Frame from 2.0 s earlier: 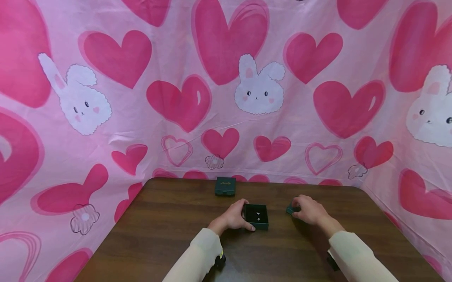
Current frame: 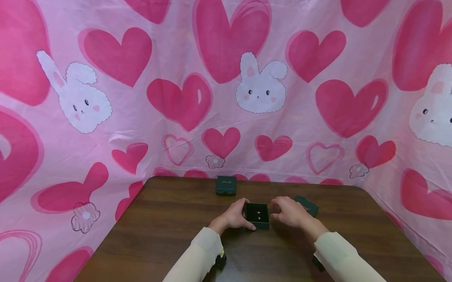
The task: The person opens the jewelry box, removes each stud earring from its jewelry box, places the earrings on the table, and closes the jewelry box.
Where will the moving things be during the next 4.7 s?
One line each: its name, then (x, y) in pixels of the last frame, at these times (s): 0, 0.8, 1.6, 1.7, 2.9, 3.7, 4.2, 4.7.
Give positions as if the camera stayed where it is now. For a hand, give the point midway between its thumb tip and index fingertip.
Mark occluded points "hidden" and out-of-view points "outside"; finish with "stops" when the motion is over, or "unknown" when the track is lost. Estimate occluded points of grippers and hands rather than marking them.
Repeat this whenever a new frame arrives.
right hand: (271, 216) (265, 215) (259, 220) stops

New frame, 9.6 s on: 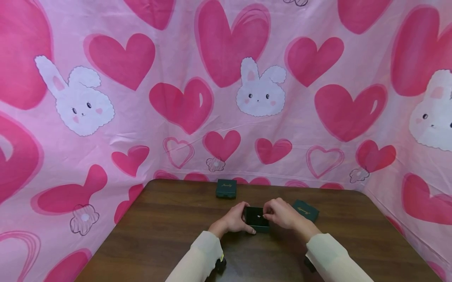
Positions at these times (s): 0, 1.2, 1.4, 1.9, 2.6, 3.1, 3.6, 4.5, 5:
small silver stud earring: (263, 216) (268, 216) (267, 215) (267, 217) (268, 219) (269, 218) (274, 219) (273, 225) (267, 228)
right hand: (264, 219) (268, 218) (268, 218) (268, 220) (268, 222) (270, 222) (274, 222) (273, 227) (267, 231)

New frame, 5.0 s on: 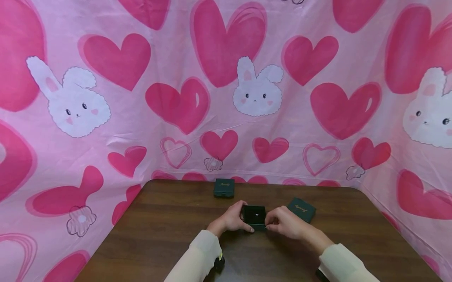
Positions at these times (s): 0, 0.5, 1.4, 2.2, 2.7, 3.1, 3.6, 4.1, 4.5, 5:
small silver stud earring: (266, 227) (263, 230) (261, 239) (258, 244) (258, 248) stops
right hand: (266, 230) (263, 233) (261, 241) (259, 248) (259, 252) (259, 253) (260, 254) (260, 254) (261, 252) (261, 248)

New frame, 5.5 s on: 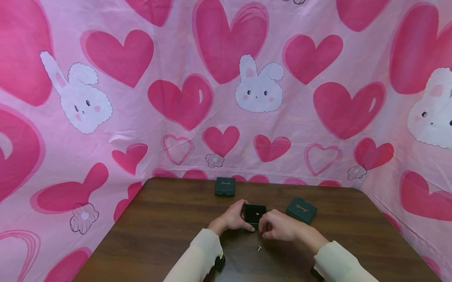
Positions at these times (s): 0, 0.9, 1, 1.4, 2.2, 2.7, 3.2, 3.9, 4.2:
right hand: (262, 238) (263, 227) (264, 226) (263, 223) (260, 218) stops

